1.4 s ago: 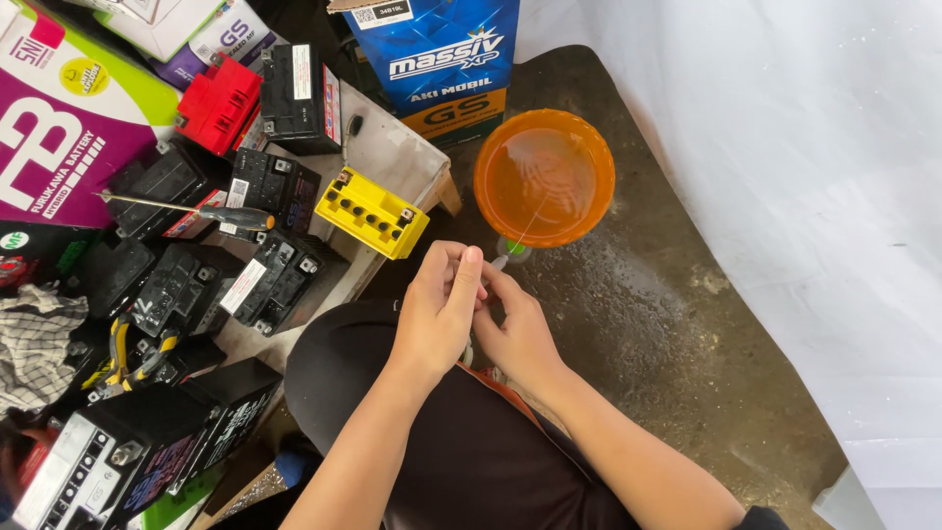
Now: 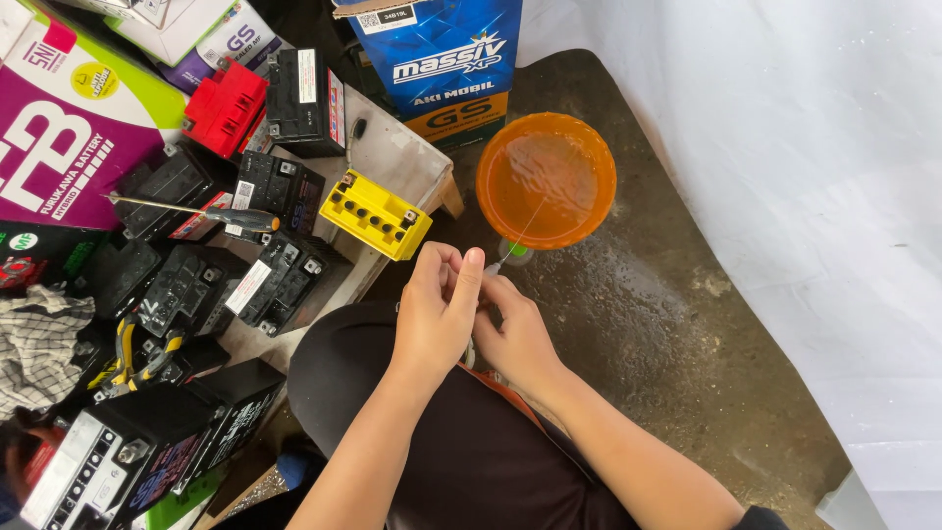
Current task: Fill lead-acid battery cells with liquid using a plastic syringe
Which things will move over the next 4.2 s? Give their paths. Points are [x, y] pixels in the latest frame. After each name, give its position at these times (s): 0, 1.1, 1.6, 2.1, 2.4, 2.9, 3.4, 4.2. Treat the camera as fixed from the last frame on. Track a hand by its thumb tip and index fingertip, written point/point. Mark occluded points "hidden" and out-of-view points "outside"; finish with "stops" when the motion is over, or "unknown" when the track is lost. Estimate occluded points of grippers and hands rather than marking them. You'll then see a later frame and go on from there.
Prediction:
clear plastic syringe with needle: [487, 274] [476, 277] [479, 275] [476, 275] [476, 275] [477, 276] [476, 285] [469, 291]
left hand: [475, 255]/[466, 278] [475, 255]/[439, 280] [477, 256]/[433, 289] [478, 257]/[430, 293] [476, 260]/[426, 302] [483, 262]/[429, 298] [426, 244]/[465, 269] [451, 252]/[454, 284]
right hand: [483, 314]/[456, 277] [455, 301]/[436, 281] [449, 306]/[431, 288] [443, 311]/[426, 291] [441, 317]/[424, 289] [443, 320]/[424, 286] [486, 310]/[457, 267] [468, 325]/[434, 278]

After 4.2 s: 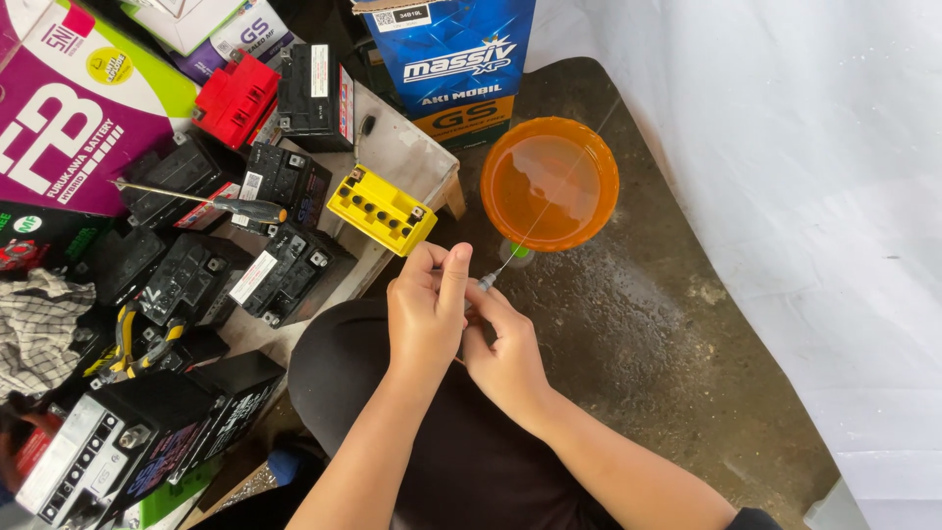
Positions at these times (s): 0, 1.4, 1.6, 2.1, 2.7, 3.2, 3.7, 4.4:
clear plastic syringe with needle: [478, 290] [413, 334] [327, 340] outside outside outside outside outside
left hand: [463, 251]/[464, 283] [344, 436]/[316, 352] [210, 475]/[172, 425] outside outside outside outside outside
right hand: [476, 325]/[444, 276] [391, 328]/[379, 300] [301, 359]/[286, 306] outside outside outside outside outside

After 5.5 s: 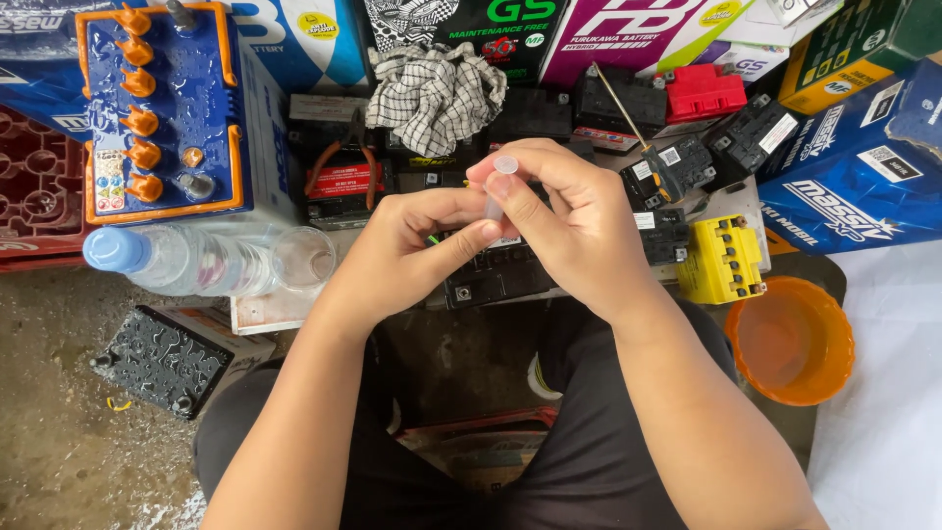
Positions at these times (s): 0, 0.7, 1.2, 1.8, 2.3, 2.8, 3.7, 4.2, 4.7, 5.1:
clear plastic syringe with needle: [497, 194] [497, 190] [497, 178] [495, 174] [490, 172] [488, 183] [486, 192] [489, 186] stops
left hand: [489, 235]/[504, 223] [489, 233]/[504, 221] [493, 211]/[517, 202] [496, 206]/[516, 201] [493, 207]/[513, 194] [489, 183]/[518, 174] [489, 192]/[510, 169] [489, 194]/[510, 170] [495, 209]/[505, 185] [494, 204]/[505, 186]
right hand: [499, 187]/[487, 175] [500, 181]/[488, 165] [498, 160]/[483, 149] [491, 141]/[473, 143] [484, 126]/[466, 127] [481, 131]/[478, 89] [481, 150]/[470, 116] [493, 148]/[469, 129] [491, 159]/[469, 149] [493, 163]/[472, 142]

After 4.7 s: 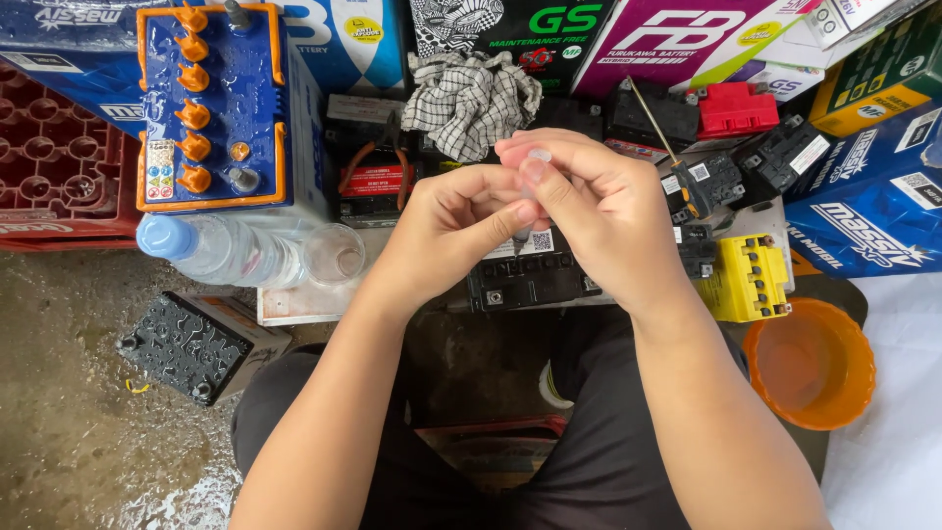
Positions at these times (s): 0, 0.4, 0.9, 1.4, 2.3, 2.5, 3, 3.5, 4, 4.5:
clear plastic syringe with needle: [528, 194] [528, 192] [527, 186] [524, 189] [519, 194] [522, 189] [523, 182] [528, 170] [533, 172] [548, 188]
left hand: [527, 217]/[539, 194] [527, 212]/[538, 196] [526, 214]/[539, 195] [524, 212]/[545, 197] [517, 202]/[541, 198] [521, 202]/[546, 186] [519, 201]/[546, 191] [523, 204]/[550, 189] [522, 215]/[551, 191] [528, 238]/[554, 214]
right hand: [531, 169]/[508, 158] [532, 172]/[510, 150] [530, 161]/[510, 153] [523, 156]/[512, 154] [515, 150]/[492, 151] [520, 139]/[498, 139] [524, 115]/[500, 114] [536, 77]/[516, 65] [536, 99]/[509, 67] [598, 185]/[577, 134]

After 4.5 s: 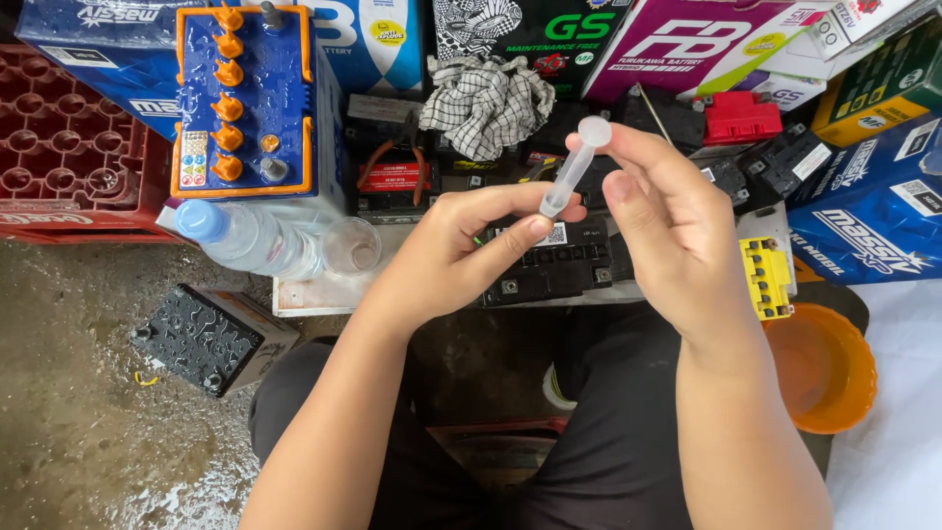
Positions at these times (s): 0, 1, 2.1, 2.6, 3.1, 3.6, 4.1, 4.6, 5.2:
clear plastic syringe with needle: [565, 184] [253, 485] outside outside [260, 454] [302, 391] [415, 220] [454, 184] [460, 179]
left hand: [545, 232]/[571, 210] outside/[283, 503] [299, 528]/[255, 518] [307, 505]/outside [342, 525]/[283, 506] [361, 438]/[303, 456] [458, 289]/[445, 257] [484, 240]/[478, 208] [489, 232]/[485, 203]
right hand: [614, 182]/[594, 133] [252, 436]/[210, 427] [224, 494]/[167, 490] [209, 524]/[148, 521] [260, 429]/[210, 428] [337, 384]/[288, 351] [536, 259]/[526, 239] [530, 270]/[527, 247] [543, 266]/[531, 250]

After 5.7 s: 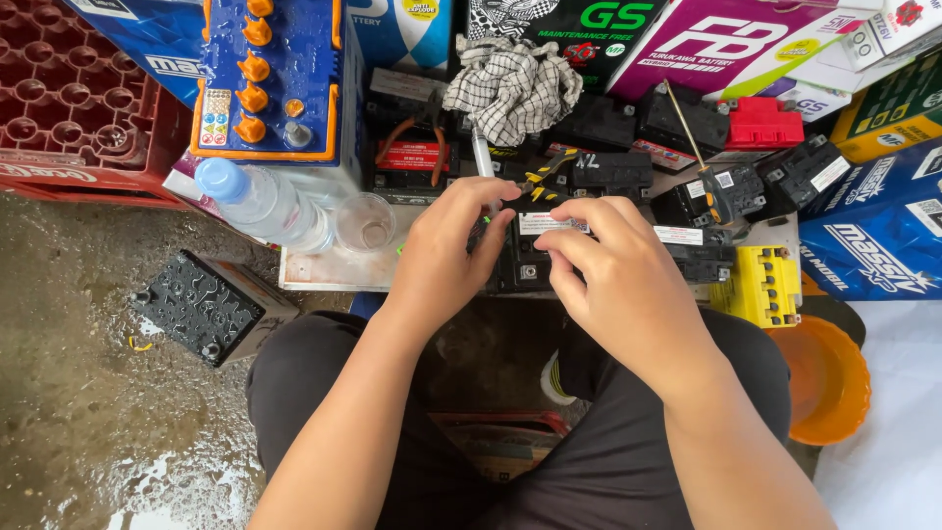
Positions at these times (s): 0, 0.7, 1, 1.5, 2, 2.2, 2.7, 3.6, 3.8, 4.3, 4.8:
clear plastic syringe with needle: [483, 165] [514, 183] [537, 217] [646, 282] [626, 303] [622, 310] [612, 323] [644, 281] [644, 278] stops
left hand: [508, 221]/[511, 192] [525, 246]/[522, 217] [553, 302]/[551, 285] [489, 242]/[500, 217] [503, 257]/[529, 236] [500, 263]/[530, 240] [509, 266]/[541, 249] [518, 266]/[537, 245] [527, 265]/[536, 246] stops
right hand: [556, 262]/[544, 243] [576, 224]/[561, 163] [546, 264]/[526, 232] [625, 297]/[642, 268] [602, 307]/[622, 283] [599, 316]/[616, 289] [591, 325]/[610, 303] [627, 292]/[640, 267] [626, 292]/[641, 265] [626, 292]/[642, 265] [631, 290]/[649, 265]

